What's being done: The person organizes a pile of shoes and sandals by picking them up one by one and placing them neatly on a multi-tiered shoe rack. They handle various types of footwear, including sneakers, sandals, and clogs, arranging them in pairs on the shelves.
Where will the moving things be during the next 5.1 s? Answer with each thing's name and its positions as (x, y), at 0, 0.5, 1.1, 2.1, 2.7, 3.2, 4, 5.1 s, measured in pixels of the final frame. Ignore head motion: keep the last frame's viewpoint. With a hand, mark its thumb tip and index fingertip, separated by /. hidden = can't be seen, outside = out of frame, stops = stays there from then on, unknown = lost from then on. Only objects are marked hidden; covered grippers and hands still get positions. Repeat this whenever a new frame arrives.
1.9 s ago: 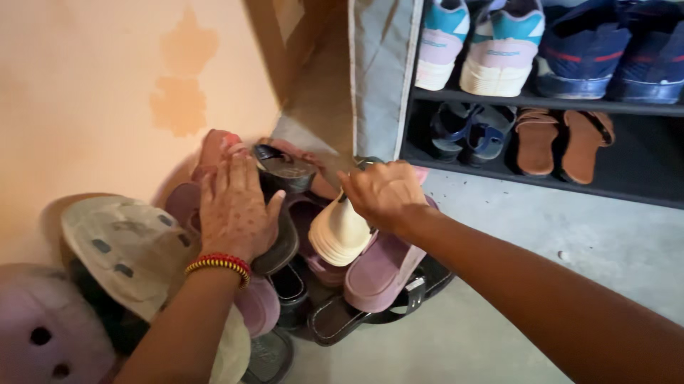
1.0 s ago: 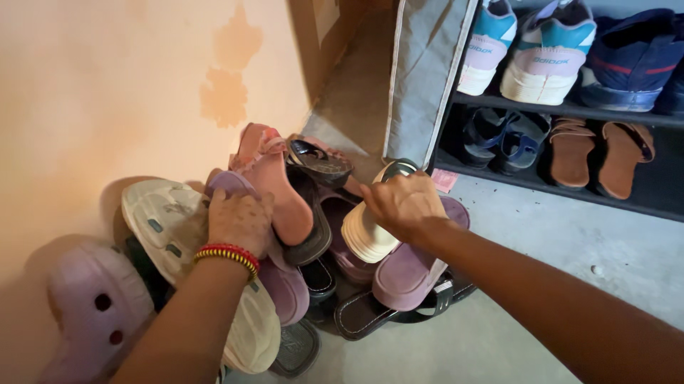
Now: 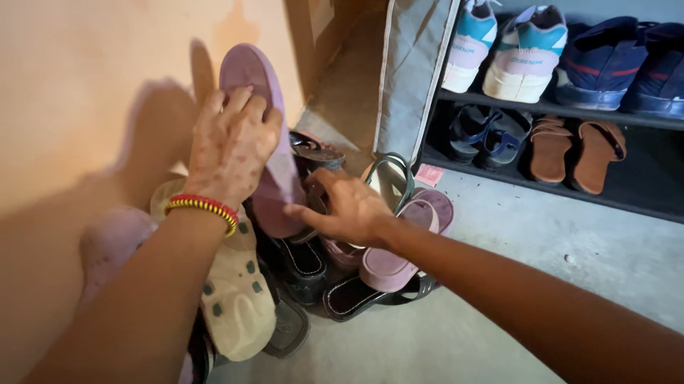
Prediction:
purple flip-flop: (267, 139) (323, 141) (332, 148) (334, 156) (340, 163) (338, 171) (338, 168) (443, 176)
purple flip-flop: (406, 243) (406, 243) (406, 243) (433, 191) (405, 189) (395, 192) (396, 178) (496, 171)
left hand: (257, 134)/(266, 119) (305, 146)/(266, 98) (352, 161)/(349, 149) (352, 172)/(340, 154) (375, 177)/(347, 155) (366, 174)/(351, 161) (358, 188)/(355, 164) (506, 234)/(484, 174)
right hand: (292, 212)/(312, 184) (322, 162)/(322, 178) (343, 188)/(343, 205) (436, 153)/(435, 142) (413, 143)/(402, 137) (392, 148)/(383, 126) (355, 160)/(365, 174) (459, 193)/(461, 184)

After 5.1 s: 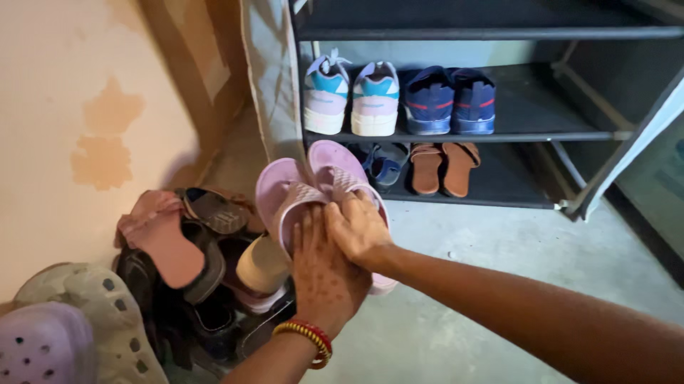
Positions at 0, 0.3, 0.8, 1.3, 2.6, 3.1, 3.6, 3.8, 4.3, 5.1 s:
purple flip-flop: (294, 213) (347, 210) (390, 216) (422, 219) (485, 179) (484, 176) (481, 174) (479, 172) (481, 174) (481, 167)
purple flip-flop: (351, 197) (401, 196) (442, 214) (468, 235) (528, 204) (522, 203) (519, 178) (518, 176) (518, 176) (513, 171)
left hand: (362, 249)/(332, 204) (415, 249)/(388, 201) (444, 254)/(417, 200) (458, 267)/(454, 215) (486, 218)/(492, 191) (477, 206)/(488, 185) (484, 192)/(477, 178) (477, 200)/(482, 184) (474, 201)/(484, 182) (481, 207)/(485, 189)
right hand: (329, 222)/(332, 213) (374, 201)/(388, 202) (412, 198)/(427, 213) (452, 217)/(452, 228) (509, 184)/(513, 186) (504, 174)/(513, 179) (502, 183)/(506, 173) (490, 208)/(508, 182) (500, 206)/(503, 177) (500, 211)/(506, 185)

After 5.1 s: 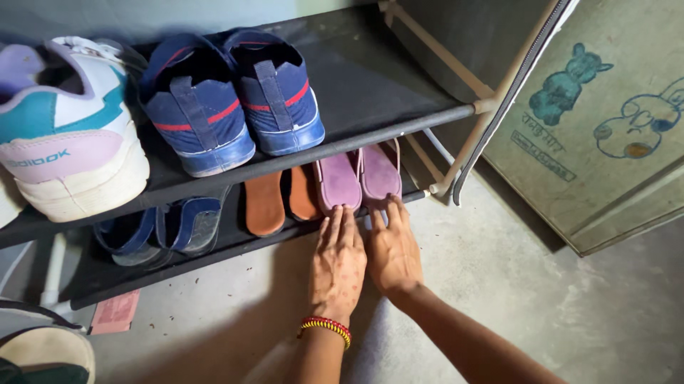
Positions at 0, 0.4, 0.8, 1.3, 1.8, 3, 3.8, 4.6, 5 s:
left hand: (350, 242)/(349, 213) (357, 261)/(351, 217) (308, 241)/(307, 205) (281, 214)/(254, 205) (261, 222)/(244, 224) (277, 242)/(251, 208) (239, 264)/(207, 222) (201, 340)/(170, 286) (184, 352)/(152, 296)
right hand: (376, 239)/(374, 201) (367, 245)/(373, 202) (347, 243)/(351, 204) (287, 221)/(303, 200) (282, 210)/(298, 192) (290, 238)/(299, 201) (276, 260)/(292, 224) (242, 318)/(277, 278) (213, 339)/(250, 303)

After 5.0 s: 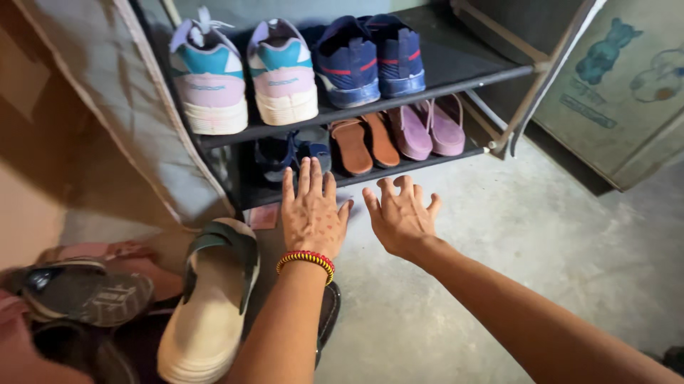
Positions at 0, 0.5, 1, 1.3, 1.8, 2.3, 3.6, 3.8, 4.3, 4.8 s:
pink sandal with bow: (16, 347) (16, 347) (16, 347) (16, 347) outside outside outside outside (86, 270) (182, 249)
pink sandal with bow: (123, 265) (123, 265) (123, 265) (123, 265) (123, 265) (123, 265) (123, 265) (157, 250) (217, 235) (261, 217)
dark flip-flop with printed insole: (88, 293) (88, 293) (88, 293) (88, 293) (88, 293) (88, 293) (95, 281) (98, 281) (106, 281) (106, 281)
left hand: (350, 202)/(327, 170) (284, 216)/(254, 185) (192, 262)/(143, 231) (132, 287)/(70, 261) (78, 318)/outside (67, 343)/outside (56, 319)/outside (70, 307)/outside (135, 273)/(21, 299) (214, 238)/(178, 239)
right hand: (367, 195)/(380, 185) (317, 212)/(329, 203) (262, 231)/(272, 227) (177, 265)/(186, 248) (172, 293)/(172, 277) (175, 283)/(171, 272) (117, 287)/(120, 283) (152, 264)/(181, 260) (233, 199)/(251, 207) (284, 220)/(279, 218)

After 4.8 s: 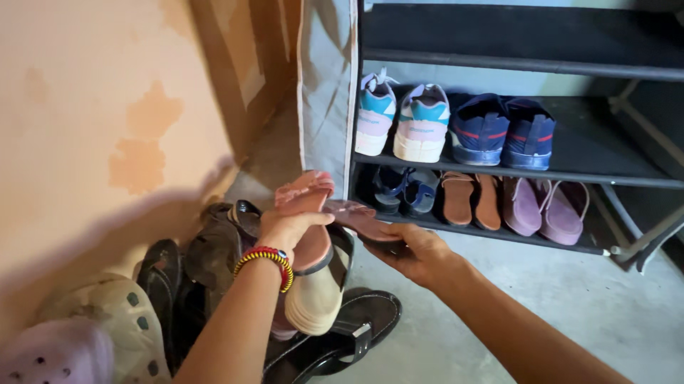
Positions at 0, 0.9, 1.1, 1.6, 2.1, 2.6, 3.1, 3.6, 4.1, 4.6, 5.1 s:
pink sandal with bow: (307, 219) (378, 240) (386, 240) (399, 223) (402, 214) (396, 201) (399, 187) (396, 189) (398, 183) (394, 178) (376, 175)
pink sandal with bow: (361, 222) (433, 253) (440, 246) (454, 231) (454, 216) (453, 198) (442, 191) (440, 195) (438, 192) (439, 182) (433, 184)
left hand: (331, 219)/(305, 212) (380, 244)/(379, 237) (389, 245)/(382, 229) (399, 231)/(401, 222) (402, 220)/(403, 206) (395, 206)/(389, 192) (399, 178)/(383, 175) (398, 173)/(388, 174) (413, 230)/(401, 178) (416, 196)/(400, 173) (393, 189)/(376, 163)
right hand: (382, 224)/(378, 223) (444, 274)/(434, 262) (447, 270)/(441, 259) (454, 261)/(457, 250) (450, 244)/(456, 233) (448, 218)/(454, 211) (444, 206)/(444, 201) (438, 218)/(444, 202) (433, 225)/(431, 213) (420, 211)/(421, 205) (418, 206)/(427, 195)

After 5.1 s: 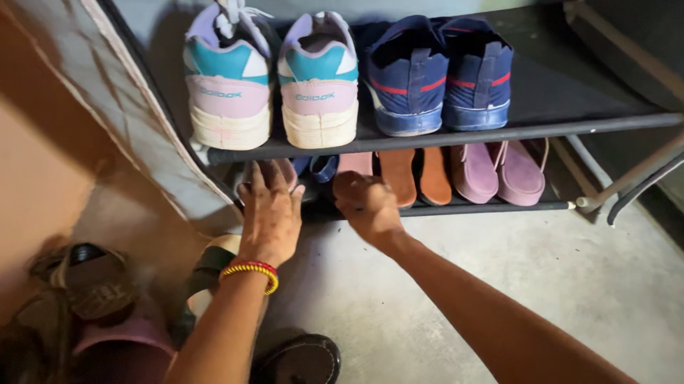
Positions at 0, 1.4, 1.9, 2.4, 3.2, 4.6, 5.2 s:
pink sandal with bow: (274, 173) (282, 176) (281, 177) (279, 181) (276, 179) (381, 177) (386, 174)
pink sandal with bow: (353, 174) (338, 176) (339, 176) (338, 177) (337, 176) (436, 176) (428, 177)
left hand: (300, 190)/(269, 156) (303, 197)/(282, 155) (296, 203)/(281, 158) (295, 209)/(282, 174) (301, 187)/(274, 188) (383, 189)/(374, 182) (395, 190)/(369, 175)
right hand: (343, 200)/(352, 183) (349, 180)/(354, 165) (337, 208)/(337, 178) (332, 209)/(328, 177) (336, 191)/(345, 184) (451, 199)/(442, 197) (438, 191)/(445, 181)

